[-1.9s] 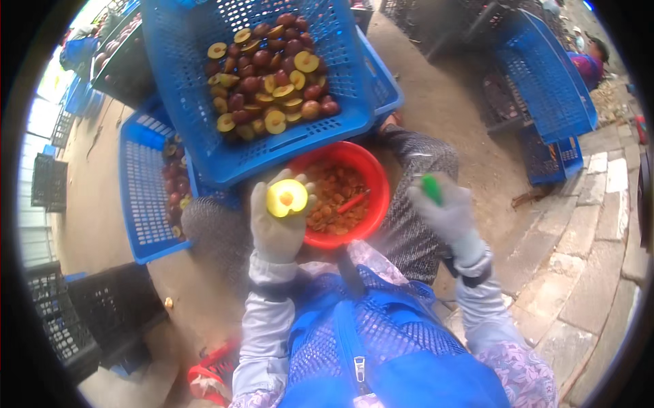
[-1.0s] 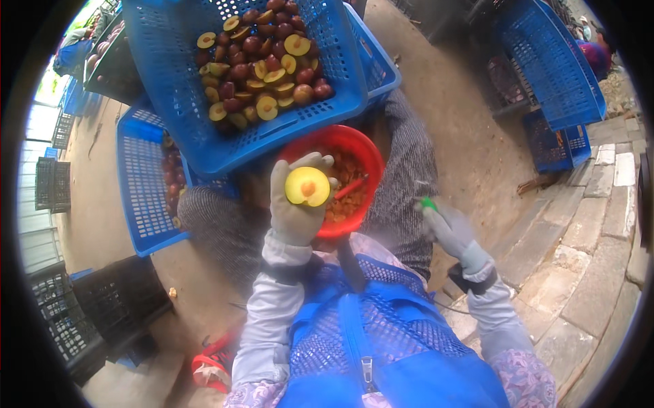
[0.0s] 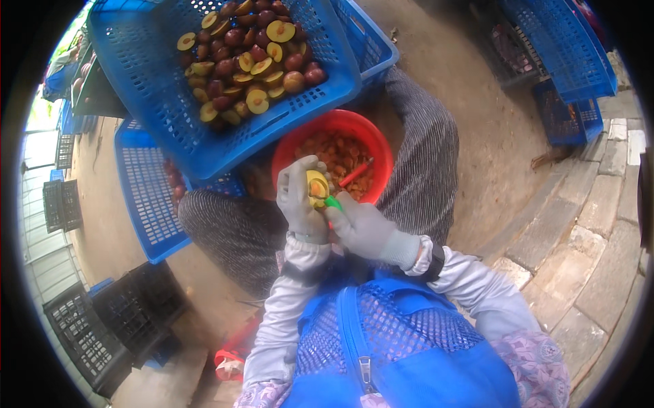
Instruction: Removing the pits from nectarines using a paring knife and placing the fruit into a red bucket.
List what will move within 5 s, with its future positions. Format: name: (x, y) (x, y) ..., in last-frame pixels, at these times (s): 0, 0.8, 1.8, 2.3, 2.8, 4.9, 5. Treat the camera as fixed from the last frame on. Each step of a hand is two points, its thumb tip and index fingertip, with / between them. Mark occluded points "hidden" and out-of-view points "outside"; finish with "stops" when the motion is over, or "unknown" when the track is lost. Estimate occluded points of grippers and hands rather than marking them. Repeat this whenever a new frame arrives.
green-handled pitting tool: (332, 202) (323, 207) (313, 194) (316, 187) (318, 166) (331, 220) (306, 205)
nectarine half: (316, 189) (310, 196) (209, 175) hidden hidden hidden hidden
nectarine half: (257, 100) (257, 100) (257, 100) (250, 99) (242, 99) (311, 191) (279, 170)
left hand: (304, 169)/(314, 162) (300, 170)/(316, 174) (188, 160)/(206, 149) (258, 110)/(267, 88) (242, 97)/(242, 97) (312, 162)/(320, 172) (274, 156)/(291, 158)
right hand: (333, 211)/(343, 211) (327, 209)/(334, 235) (316, 189)/(320, 219) (320, 193)/(332, 191) (323, 170)/(324, 188) (320, 204)/(323, 230) (305, 203)/(312, 231)

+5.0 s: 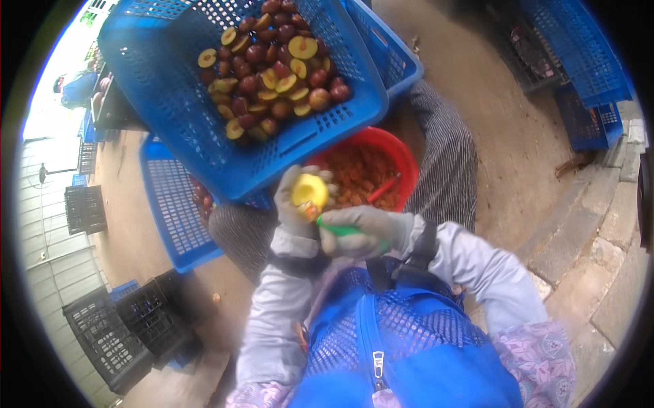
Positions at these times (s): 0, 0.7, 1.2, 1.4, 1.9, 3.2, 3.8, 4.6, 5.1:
green-handled pitting tool: (335, 226) (347, 207) (336, 174) (345, 186) (345, 202) (348, 207) (344, 213) (352, 223) (338, 227)
nectarine half: hidden hidden (279, 129) (325, 172) (331, 190) (336, 192) (332, 195) (333, 196) (318, 199)
left hand: (304, 178)/(320, 179) (274, 87)/(258, 76) (275, 122)/(285, 108) (311, 167)/(327, 152) (330, 175)/(334, 161) (321, 178)/(331, 170) (320, 175)/(326, 176) (328, 170)/(338, 178) (312, 174)/(337, 178)
right hand: (335, 224)/(341, 252) (348, 211)/(358, 209) (343, 173)/(337, 193) (350, 191)/(346, 203) (349, 208)/(350, 210) (347, 215)/(351, 215) (342, 215)/(340, 233) (343, 206)/(347, 237) (335, 214)/(342, 245)

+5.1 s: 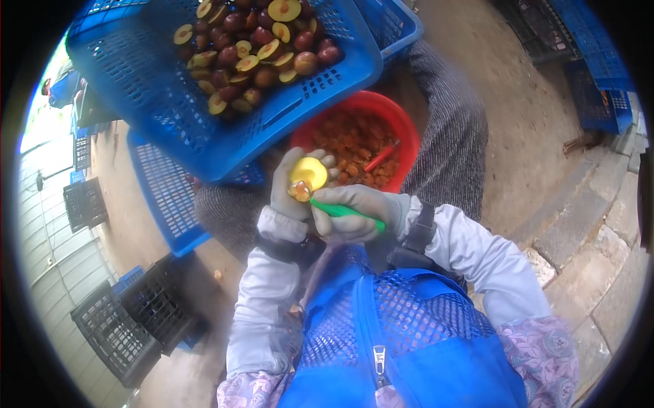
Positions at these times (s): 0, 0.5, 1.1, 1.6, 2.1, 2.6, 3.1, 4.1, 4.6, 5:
green-handled pitting tool: (329, 208) (349, 176) (348, 172) (330, 139) (334, 178) (335, 199) (337, 204) (326, 215) (346, 178) (341, 176)
nectarine half: hidden hidden hidden (304, 159) (300, 182) (319, 187) (322, 187) (307, 185) hidden hidden
left hand: (300, 148)/(328, 151) (181, 122)/(178, 106) (261, 77)/(252, 71) (307, 125)/(318, 127) (285, 172)/(303, 155) (301, 164)/(316, 167) (312, 161)/(318, 170) (297, 163)/(316, 166) (204, 99)/(188, 81) (233, 54)/(228, 46)
right hand: (326, 193)/(333, 229) (354, 180)/(365, 180) (350, 175)/(359, 180) (315, 145)/(319, 151) (332, 188)/(335, 192) (333, 204)/(333, 214) (334, 206)/(336, 227) (318, 202)/(335, 234) (350, 182)/(361, 180) (342, 179)/(351, 181)

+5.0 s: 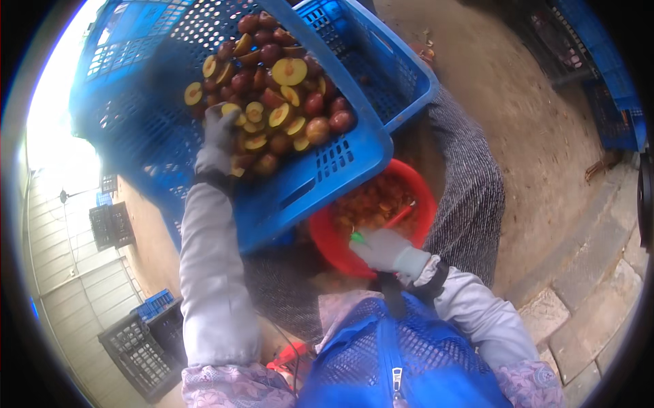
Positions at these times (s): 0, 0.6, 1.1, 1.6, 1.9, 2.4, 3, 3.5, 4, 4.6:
green-handled pitting tool: (357, 238) (350, 260) (352, 266) (358, 282) (354, 268) (359, 287) (347, 285) (359, 235) (362, 236) (349, 247)
nectarine half: (232, 113) (323, 252) (334, 259) (337, 252) (339, 250) (334, 253) (322, 246) hidden hidden hidden
left hand: (245, 113)/(239, 102) (293, 229)/(334, 233) (311, 229)/(346, 244) (310, 227)/(340, 233) (322, 223)/(340, 237) (323, 234)/(330, 235) (309, 225)/(325, 227) (211, 165)/(205, 154) (258, 115)/(247, 112) (297, 225)/(324, 212)
right hand: (357, 243)/(367, 241) (350, 274)/(365, 260) (353, 277)/(364, 269) (352, 266)/(350, 284) (350, 266)/(352, 283) (347, 269)/(350, 293) (345, 274)/(347, 304) (363, 240)/(372, 237) (361, 239)/(368, 246) (343, 240)/(340, 242)

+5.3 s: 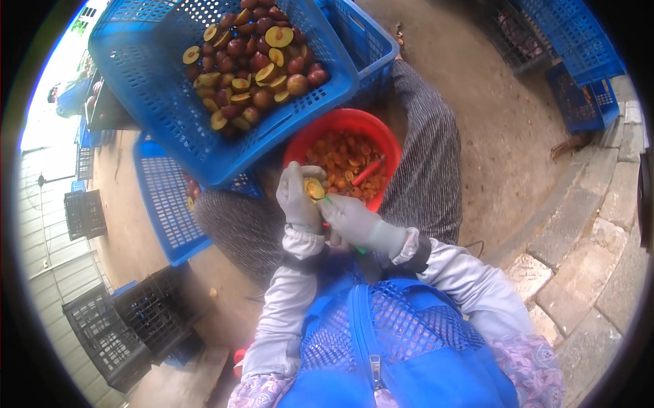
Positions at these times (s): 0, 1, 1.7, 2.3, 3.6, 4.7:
green-handled pitting tool: (329, 202) (340, 193) (338, 193) (334, 164) (344, 216) (339, 215)
nectarine half: (314, 189) (281, 187) hidden hidden hidden hidden
large nectarine half: (279, 37) (279, 37) (276, 38) (257, 79) (319, 169) (314, 170)
left hand: (293, 165)/(318, 170) (267, 167)/(287, 165) (269, 45)/(251, 42) (252, 87)/(265, 72) (301, 151)/(314, 153) (308, 160)/(308, 159)
right hand: (324, 205)/(323, 214) (341, 195)/(355, 194) (337, 194)/(345, 195) (333, 148)/(323, 167) (330, 187)/(329, 208) (322, 189)/(325, 215)

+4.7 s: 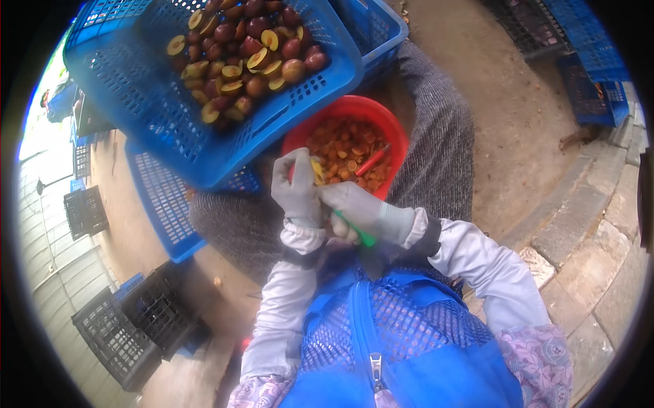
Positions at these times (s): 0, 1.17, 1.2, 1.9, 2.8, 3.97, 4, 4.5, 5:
green-handled pitting tool: (343, 217) (329, 229) (327, 228) (339, 173) (313, 160) (328, 192) (328, 191) (340, 205) (340, 172)
large nectarine half: (315, 170) (305, 211) (302, 209) hidden hidden hidden hidden hidden hidden
nectarine half: hidden hidden hidden hidden (282, 151) (312, 176) (312, 177) (314, 178) (156, 213)
left hand: (308, 156)/(308, 154) (306, 184)/(319, 183) (303, 187)/(316, 184) (151, 127)/(144, 118) (257, 131)/(293, 118) (300, 145)/(319, 156) (302, 144)/(320, 158) (307, 154)/(330, 161) (148, 201)/(147, 185)
right hand: (325, 190)/(329, 217) (314, 214)/(327, 242) (312, 215)/(325, 243) (342, 177)/(351, 174) (311, 169)/(317, 178) (323, 192)/(328, 214) (323, 193)/(329, 215) (326, 187)/(330, 219) (339, 177)/(349, 186)

